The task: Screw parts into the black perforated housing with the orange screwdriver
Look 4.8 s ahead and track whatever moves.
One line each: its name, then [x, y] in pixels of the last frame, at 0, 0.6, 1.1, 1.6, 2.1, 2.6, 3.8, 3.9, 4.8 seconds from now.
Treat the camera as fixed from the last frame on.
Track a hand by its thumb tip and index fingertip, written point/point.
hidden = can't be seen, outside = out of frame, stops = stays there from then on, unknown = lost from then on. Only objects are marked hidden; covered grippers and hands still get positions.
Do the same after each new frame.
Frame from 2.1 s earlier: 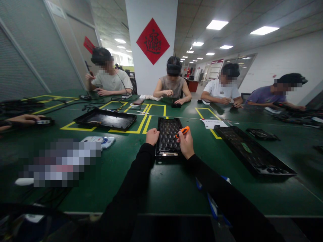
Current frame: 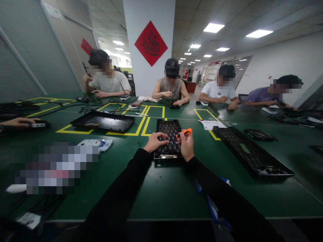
orange and black screwdriver: [182, 134] [182, 133] [180, 133] [171, 139] [173, 138] [185, 133] [180, 134] [179, 134] [177, 134]
left hand: [169, 142]/[167, 137] [168, 142]/[168, 140] [168, 142]/[168, 139] [167, 142]/[167, 139] [167, 142]/[167, 138] [167, 140]/[166, 138] [159, 136]/[155, 140] stops
right hand: [183, 133]/[182, 131] [183, 133]/[183, 131] [179, 135]/[180, 131] [171, 142]/[168, 136] [171, 140]/[169, 137] [183, 134]/[180, 133] [178, 136]/[176, 136] [178, 136]/[175, 136] [175, 136]/[179, 134]

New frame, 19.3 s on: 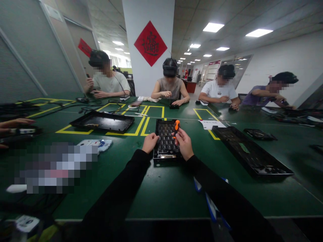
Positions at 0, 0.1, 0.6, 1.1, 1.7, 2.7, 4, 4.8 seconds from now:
left hand: [158, 136]/[154, 141] [158, 136]/[154, 141] [158, 136]/[155, 141] [158, 136]/[154, 141] [158, 136]/[155, 141] [153, 136]/[150, 139] [151, 138]/[153, 133] [153, 133]/[153, 132]

